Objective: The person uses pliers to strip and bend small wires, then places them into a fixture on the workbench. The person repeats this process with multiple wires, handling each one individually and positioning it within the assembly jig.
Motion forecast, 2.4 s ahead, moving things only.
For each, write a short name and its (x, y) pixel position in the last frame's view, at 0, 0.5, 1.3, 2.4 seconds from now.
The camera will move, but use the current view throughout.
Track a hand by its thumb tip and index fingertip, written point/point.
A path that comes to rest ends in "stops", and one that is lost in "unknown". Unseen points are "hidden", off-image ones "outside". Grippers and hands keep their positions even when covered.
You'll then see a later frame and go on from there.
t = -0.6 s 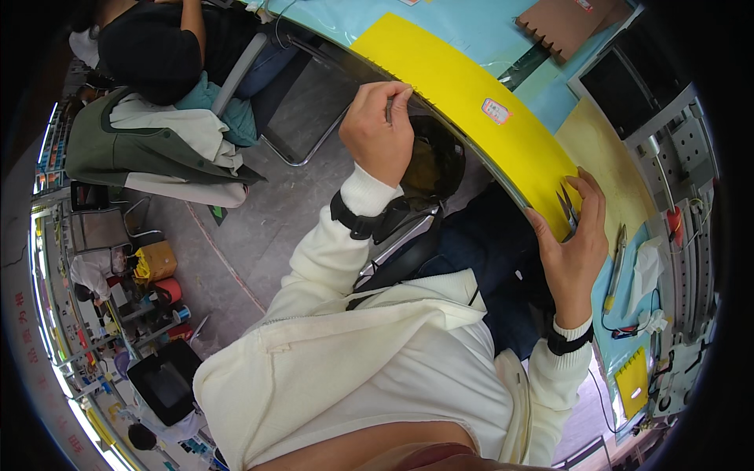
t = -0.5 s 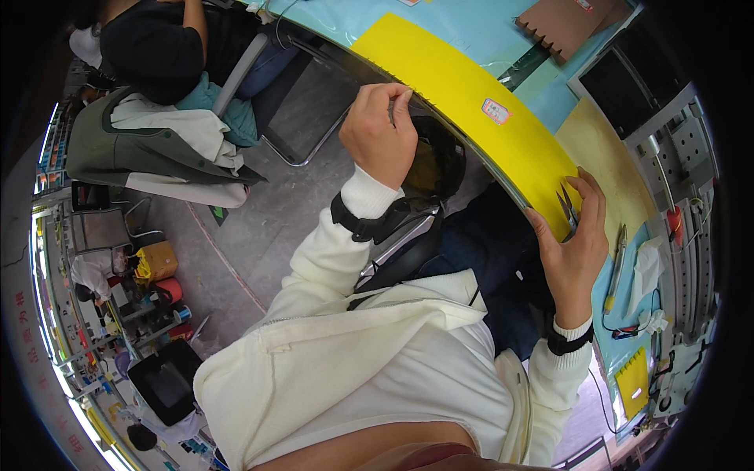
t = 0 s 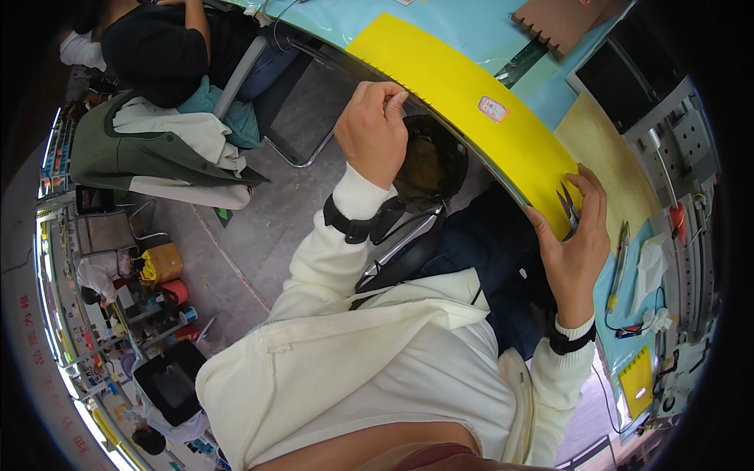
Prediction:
small metal cutting pliers: (569, 207) (569, 207) (569, 206) (581, 256)
small thin wire: hidden hidden (417, 95) (520, 199)
left hand: (399, 94)/(393, 94) (408, 103)/(406, 91) (410, 94)/(404, 93) (500, 183)/(478, 161)
right hand: (537, 208)/(575, 176) (537, 207)/(575, 175) (536, 207)/(575, 175) (548, 228)/(579, 202)

